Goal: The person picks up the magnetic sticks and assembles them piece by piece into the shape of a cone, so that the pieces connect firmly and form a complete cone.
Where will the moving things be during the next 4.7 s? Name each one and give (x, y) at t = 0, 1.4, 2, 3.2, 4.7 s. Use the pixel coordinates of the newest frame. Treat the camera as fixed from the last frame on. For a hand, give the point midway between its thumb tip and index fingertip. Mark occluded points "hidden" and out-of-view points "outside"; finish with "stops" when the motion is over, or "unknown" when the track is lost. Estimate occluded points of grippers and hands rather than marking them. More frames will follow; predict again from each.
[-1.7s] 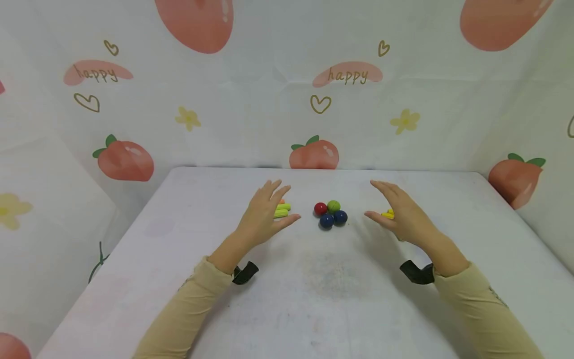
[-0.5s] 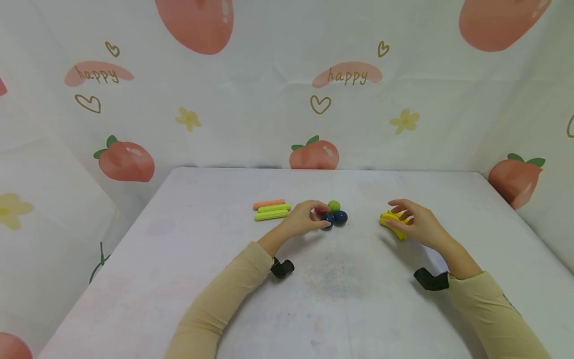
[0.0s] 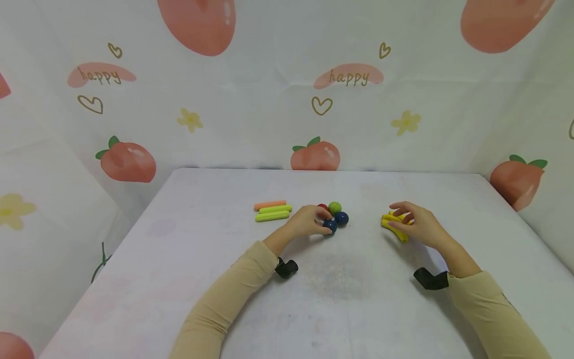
dark blue magnetic ball: (330, 226) (323, 234) (320, 242) (320, 247) (337, 246)
curved yellow magnetic stick: (395, 229) (389, 233) (356, 246) (342, 257) (326, 265)
left hand: (330, 227) (321, 235) (317, 244) (318, 248) (320, 261)
right hand: (390, 217) (383, 231) (348, 245) (332, 254) (336, 249)

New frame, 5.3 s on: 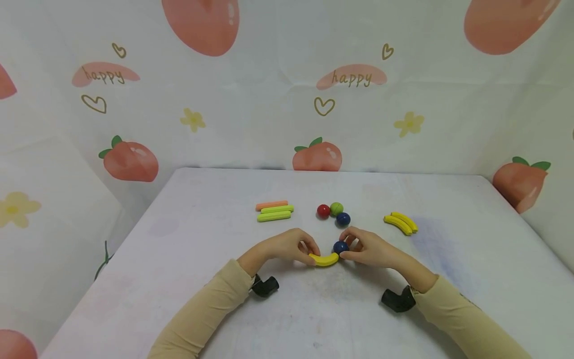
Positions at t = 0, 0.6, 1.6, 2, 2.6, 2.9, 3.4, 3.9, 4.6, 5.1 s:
curved yellow magnetic stick: (399, 222) (399, 222) (397, 222) (397, 224) (395, 225) (391, 225) (382, 229) (370, 236) (361, 242) (360, 242)
right hand: (339, 251) (345, 254) (393, 220) (394, 223) (392, 225) (388, 226) (376, 229) (365, 234) (358, 238) (356, 238)

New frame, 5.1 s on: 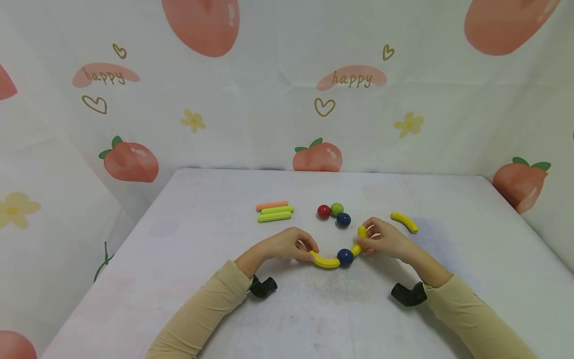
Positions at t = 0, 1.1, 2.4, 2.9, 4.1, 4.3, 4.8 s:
dark blue magnetic ball: (345, 257) (359, 264) stops
dark blue magnetic ball: (343, 220) (343, 220) (344, 219) (343, 222) (328, 231) (326, 233) (326, 237)
curved yellow magnetic stick: (325, 262) (340, 275) (347, 283) stops
curved yellow magnetic stick: (361, 242) (356, 241) (353, 245) (353, 245) (352, 245) stops
left hand: (313, 259) (328, 275) (344, 219) (346, 223) (328, 232) (326, 234) (325, 237)
right hand: (356, 238) (352, 244) stops

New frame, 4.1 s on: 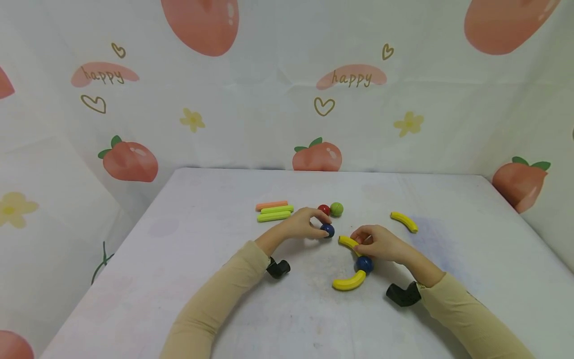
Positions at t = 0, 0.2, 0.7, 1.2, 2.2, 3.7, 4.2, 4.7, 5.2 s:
dark blue magnetic ball: (364, 264) (363, 264) (361, 263) (360, 264) (345, 273) (323, 266) (322, 264) (317, 265) (310, 263)
dark blue magnetic ball: (327, 230) (326, 233) (325, 237) (327, 238) (332, 235) (350, 241) (352, 242) (351, 248) (350, 256)
curved yellow magnetic stick: (350, 283) (350, 283) (348, 283) (347, 284) (322, 280) (305, 255) (306, 251) (306, 248) (306, 244)
curved yellow magnetic stick: (352, 244) (350, 243) (348, 243) (347, 244) (348, 251) (343, 263) (344, 263) (338, 267) (333, 271)
left hand: (327, 231) (325, 233) (325, 237) (326, 238) (330, 234) (316, 235) (306, 243) (307, 239) (311, 236)
right hand: (351, 247) (350, 246) (347, 246) (345, 246) (341, 245) (346, 244) (348, 246) (347, 250) (350, 259)

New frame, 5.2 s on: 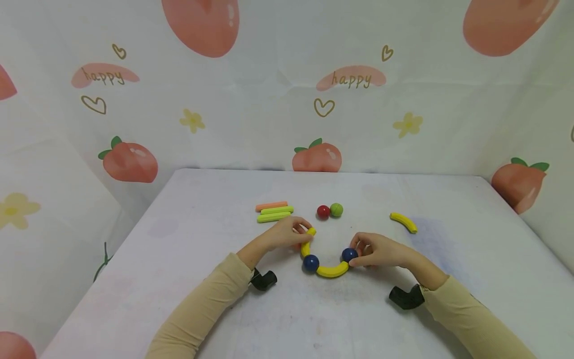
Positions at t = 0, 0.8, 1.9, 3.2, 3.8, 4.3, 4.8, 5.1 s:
curved yellow magnetic stick: (404, 221) hidden (404, 220) (381, 228) (372, 231) (368, 233) (363, 236) (362, 237)
right hand: (350, 260) (377, 225) (402, 221) (377, 229) (367, 232) (362, 233) (358, 235) (356, 236)

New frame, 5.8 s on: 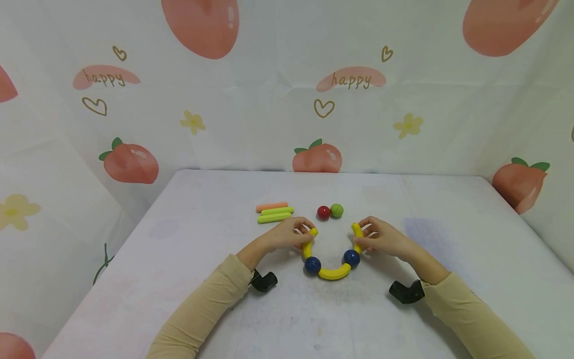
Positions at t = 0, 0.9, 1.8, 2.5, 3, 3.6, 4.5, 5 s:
dark blue magnetic ball: (312, 266) (318, 268) (342, 281) (346, 281) stops
dark blue magnetic ball: (352, 258) (356, 257) (362, 249) (360, 246) stops
curved yellow magnetic stick: (309, 245) (311, 248) (323, 267) (324, 269) stops
curved yellow magnetic stick: (335, 273) (342, 274) (364, 272) stops
curved yellow magnetic stick: (359, 236) (352, 234) (349, 233) (345, 234) stops
left hand: (312, 237) (314, 239) (319, 255) (319, 259) (317, 236) (324, 211) (325, 215) (323, 223)

